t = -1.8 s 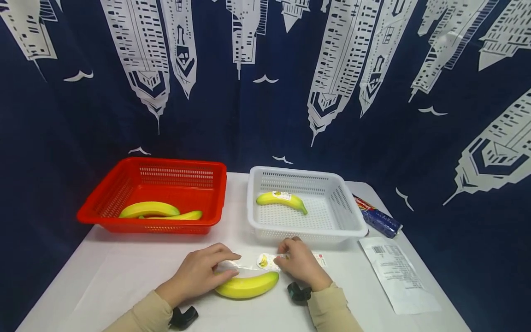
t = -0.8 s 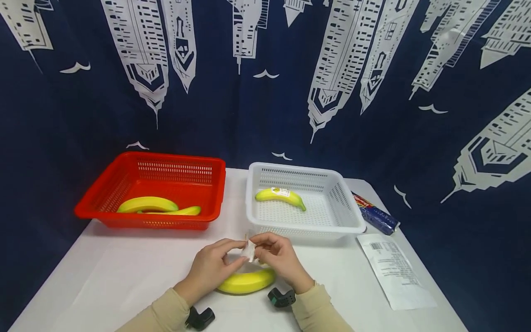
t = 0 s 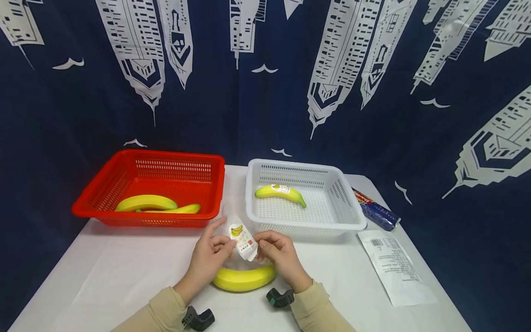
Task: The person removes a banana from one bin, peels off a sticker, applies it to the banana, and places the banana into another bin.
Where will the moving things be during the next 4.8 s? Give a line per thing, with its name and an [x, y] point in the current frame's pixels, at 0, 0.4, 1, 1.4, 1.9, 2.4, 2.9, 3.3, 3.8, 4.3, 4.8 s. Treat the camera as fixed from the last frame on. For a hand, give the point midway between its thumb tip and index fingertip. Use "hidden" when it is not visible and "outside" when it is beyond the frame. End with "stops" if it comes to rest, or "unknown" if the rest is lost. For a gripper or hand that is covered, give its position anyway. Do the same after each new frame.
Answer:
yellow banana: [243, 280] [243, 280] [243, 280] [243, 280] [243, 280] [243, 280] [243, 280] [243, 280] [243, 280] [243, 272] [241, 268]
white sticker backing strip: [245, 243] [243, 242] [247, 247] [254, 239] [263, 236] [271, 239] [254, 237] stops
white banana-print sticker: [242, 239] [242, 238] [247, 258] [242, 250] [237, 242] [236, 239] [233, 238] [244, 250] [243, 257] [249, 251] [247, 261]
left hand: [238, 231] [240, 235] [248, 250] [251, 257] [241, 242] [233, 235] [229, 237] [241, 250] [248, 258] stops
right hand: [261, 243] [255, 248] [259, 244] [267, 231] [282, 224] [281, 235] [255, 248] [257, 249] [256, 256] [260, 251] [258, 260]

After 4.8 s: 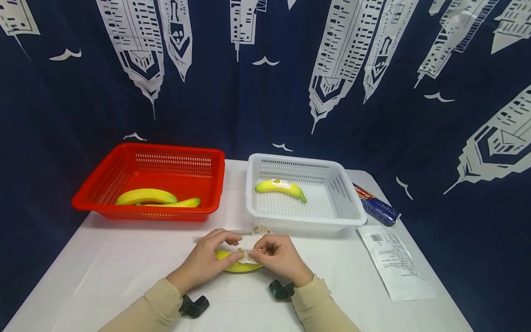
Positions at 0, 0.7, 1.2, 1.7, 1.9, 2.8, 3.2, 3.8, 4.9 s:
right hand: [257, 254] [257, 258] [255, 258] [253, 257] [252, 258] [250, 263] [249, 261] [252, 257] [253, 255]

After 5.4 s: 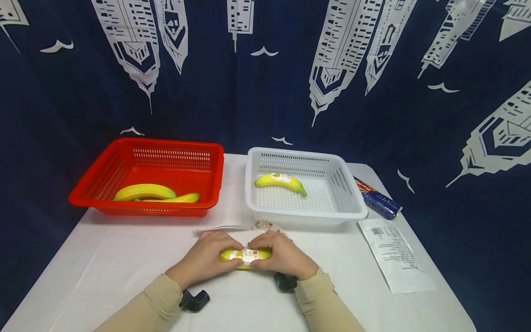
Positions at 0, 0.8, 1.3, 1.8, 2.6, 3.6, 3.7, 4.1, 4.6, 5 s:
yellow banana: [244, 258] [244, 256] [243, 257] [243, 262] [256, 260] [287, 185] [286, 187] [279, 191] stops
white banana-print sticker: [244, 255] [245, 254] [244, 255] [244, 260] [258, 258] [289, 182] [286, 186] [278, 189] stops
left hand: [249, 257] [244, 254] [242, 241] [245, 217] [257, 203] stops
right hand: [254, 257] [258, 255] [259, 257] [258, 262] [272, 261] [304, 190] [302, 189] [293, 190] [291, 194] [290, 194]

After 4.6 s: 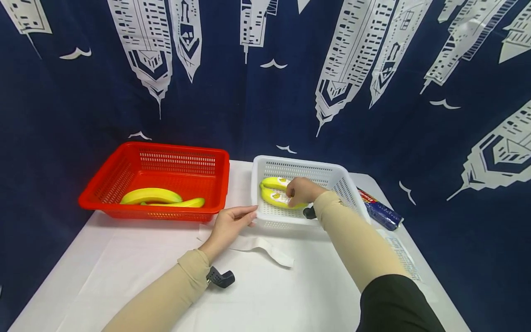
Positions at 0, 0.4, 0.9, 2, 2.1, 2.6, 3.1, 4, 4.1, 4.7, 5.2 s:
white sticker backing strip: [256, 245] [256, 245] [256, 245] [259, 249] [259, 249] [262, 251] [253, 248] [291, 256] stops
left hand: [262, 211] [262, 211] [262, 212] [260, 214] [260, 215] [259, 214] [193, 207] [188, 211] [187, 212] [171, 178] [158, 152]
right hand: [295, 202] [294, 202] [294, 201] [268, 240] [266, 242] [264, 244] [263, 244] [227, 204] stops

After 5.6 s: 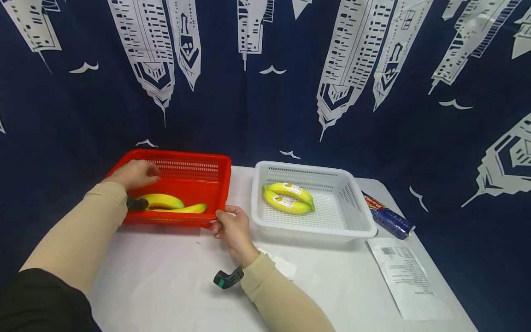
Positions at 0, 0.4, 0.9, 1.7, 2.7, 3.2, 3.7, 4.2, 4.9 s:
yellow banana: [155, 200] [158, 197] [162, 194] [160, 175] [240, 243] [243, 272] [241, 276] [244, 279] [238, 279]
white sticker backing strip: [280, 264] [280, 264] [280, 264] [280, 264] [280, 264] [280, 264] [280, 264] [259, 259] [257, 259]
right hand: [224, 211] [224, 211] [224, 210] [224, 210] [280, 247] [283, 283] [286, 268] [282, 264] [278, 261]

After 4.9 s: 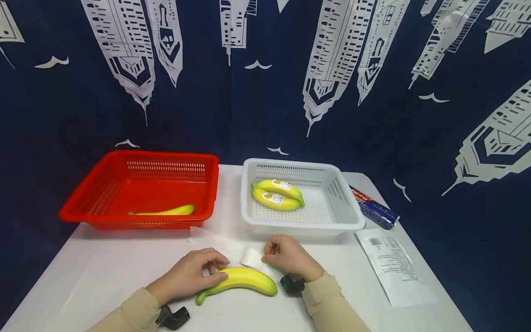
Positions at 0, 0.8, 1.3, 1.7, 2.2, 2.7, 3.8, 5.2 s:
white sticker backing strip: [251, 257] [240, 257] [238, 253] [238, 252] [235, 254] [235, 260] [237, 249] [221, 253]
white banana-print sticker: hidden [237, 254] [237, 255] [237, 252] [236, 252] [237, 257] [230, 246] [238, 265]
left hand: [233, 271] [231, 253] [227, 254] [232, 255] [238, 263] [239, 266] [229, 257] [235, 268]
right hand: [270, 258] [255, 258] [253, 251] [254, 249] [250, 253] [245, 258] [261, 244] [249, 258]

